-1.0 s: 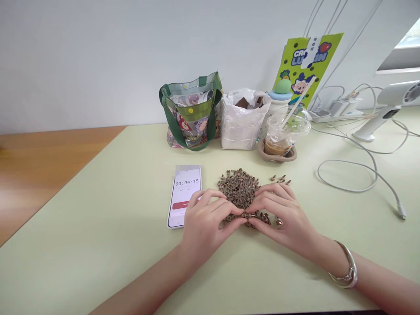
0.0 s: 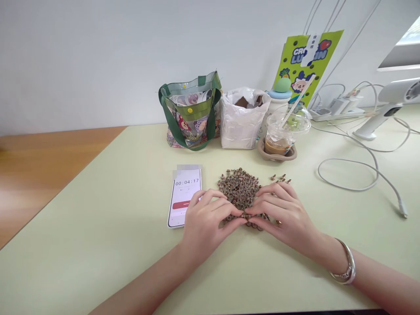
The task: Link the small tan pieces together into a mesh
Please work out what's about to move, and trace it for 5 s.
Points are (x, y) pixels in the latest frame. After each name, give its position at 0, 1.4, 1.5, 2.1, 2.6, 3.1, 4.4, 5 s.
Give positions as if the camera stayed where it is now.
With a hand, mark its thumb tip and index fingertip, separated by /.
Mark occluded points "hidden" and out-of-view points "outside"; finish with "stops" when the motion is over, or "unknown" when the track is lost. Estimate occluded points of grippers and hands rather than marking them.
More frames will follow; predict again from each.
small tan metal piece: (246, 216) (250, 217) (256, 215) (285, 200) hidden hidden hidden hidden
small tan metal piece: (279, 223) (279, 223) (279, 223) (279, 223) (274, 218) (244, 215) stops
right hand: (250, 216)/(250, 216) (257, 213)/(258, 215) (260, 210)/(261, 212) (290, 198)/(289, 199) (279, 212)/(279, 215) (253, 209)/(253, 214) (252, 216)/(251, 218) (252, 216)/(250, 215)

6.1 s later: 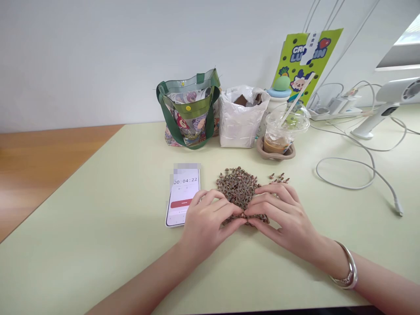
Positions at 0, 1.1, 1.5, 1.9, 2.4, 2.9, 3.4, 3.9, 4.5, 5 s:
small tan metal piece: (245, 216) (245, 218) (247, 217) (247, 217) (247, 215) (246, 216) (246, 220) (247, 221) (256, 215) (290, 201)
left hand: (245, 216)/(240, 216) (247, 219)/(240, 218) (248, 219)/(239, 219) (246, 219)/(240, 217) (242, 216)/(239, 217) (242, 215)/(239, 216) (247, 220)/(239, 220) (247, 221)/(241, 222) (247, 219)/(242, 222) (245, 221)/(240, 225)
right hand: (250, 217)/(249, 216) (251, 216)/(250, 218) (251, 219)/(249, 213) (252, 219)/(250, 217) (257, 212)/(254, 212) (254, 216)/(251, 215) (251, 218)/(249, 217) (250, 222)/(249, 220) (261, 214)/(262, 217) (297, 200)/(296, 203)

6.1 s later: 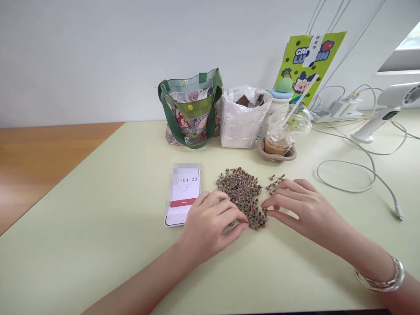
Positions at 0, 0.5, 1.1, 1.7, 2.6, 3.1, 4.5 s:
small tan metal piece: (264, 211) (251, 228) (253, 225) stops
left hand: (246, 222)/(244, 223) (252, 227)/(246, 224) (250, 221)/(254, 221) (248, 219)/(248, 223) (248, 220)/(243, 225) stops
right hand: (268, 211)/(266, 211) (257, 225)/(253, 225) (253, 226)/(250, 227) (255, 224)/(255, 226) (254, 225)/(256, 224) (254, 225)/(253, 228) (254, 224)/(255, 221)

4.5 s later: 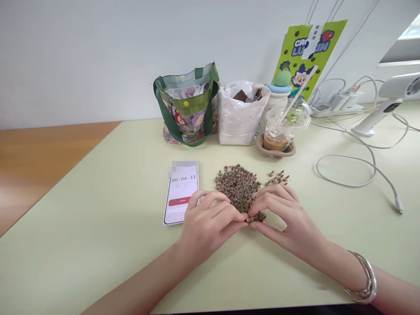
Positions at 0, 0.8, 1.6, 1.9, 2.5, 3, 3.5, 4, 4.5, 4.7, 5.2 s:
small tan metal piece: (249, 220) (249, 218) (248, 218) (249, 220) (249, 218) (240, 208) (248, 217) (249, 220) (249, 220) (250, 222) (262, 202)
left hand: (247, 217)/(240, 221) (246, 216)/(240, 221) (245, 215)/(239, 220) (246, 217)/(239, 221) (245, 215)/(239, 219) (237, 207)/(232, 212) (244, 214)/(240, 218) (246, 218)/(241, 223) (245, 216)/(239, 221) (247, 219)/(241, 223) (242, 213)/(243, 219)
right hand: (252, 221)/(253, 218) (252, 221)/(248, 214) (253, 222)/(246, 216) (253, 222)/(251, 217) (254, 216)/(254, 216) (260, 206)/(259, 203) (254, 218)/(251, 215) (252, 222)/(247, 223) (254, 217)/(252, 219) (253, 220)/(253, 222) (270, 201)/(268, 201)

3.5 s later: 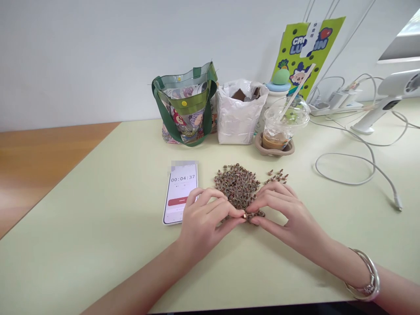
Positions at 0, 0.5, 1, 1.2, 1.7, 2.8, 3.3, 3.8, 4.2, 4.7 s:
small tan metal piece: (247, 216) (248, 219) (248, 219) (249, 221) (261, 201) hidden hidden hidden hidden hidden
small tan metal piece: hidden hidden hidden hidden hidden hidden hidden hidden (250, 206) (247, 217)
left hand: (243, 213)/(239, 217) (245, 217)/(240, 222) (244, 215)/(238, 220) (245, 218)/(240, 222) (241, 212)/(242, 218) (243, 220)/(246, 222) (243, 220)/(247, 222) (243, 218)/(245, 221) (240, 210)/(240, 209) (246, 219)/(242, 215)
right hand: (253, 217)/(250, 214) (251, 221)/(246, 222) (253, 216)/(250, 218) (252, 219)/(252, 221) (268, 200)/(266, 200) (265, 186)/(264, 176) (259, 189)/(261, 183) (262, 190)/(262, 187) (254, 208)/(252, 204) (250, 217)/(249, 215)

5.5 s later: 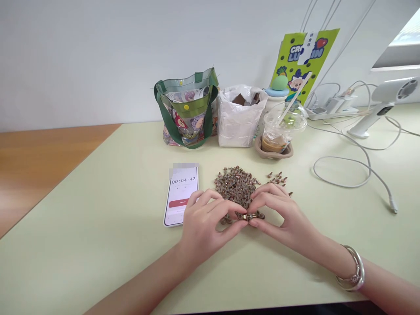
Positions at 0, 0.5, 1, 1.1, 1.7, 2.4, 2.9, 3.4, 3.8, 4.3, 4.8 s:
left hand: (246, 217)/(243, 214) (242, 217)/(240, 218) (242, 215)/(240, 216) (243, 216)/(240, 218) (243, 214)/(238, 216) (242, 214)/(238, 216) (245, 220)/(239, 223) (246, 219)/(239, 226) (244, 216)/(238, 222) (245, 217)/(238, 226) (244, 216)/(237, 228)
right hand: (251, 219)/(250, 216) (250, 220)/(254, 220) (250, 220)/(250, 213) (252, 216)/(252, 217) (252, 215)/(252, 214) (252, 216)/(251, 213) (249, 220)/(251, 223) (248, 220)/(250, 225) (251, 219)/(251, 219) (248, 220)/(255, 226) (248, 223)/(258, 227)

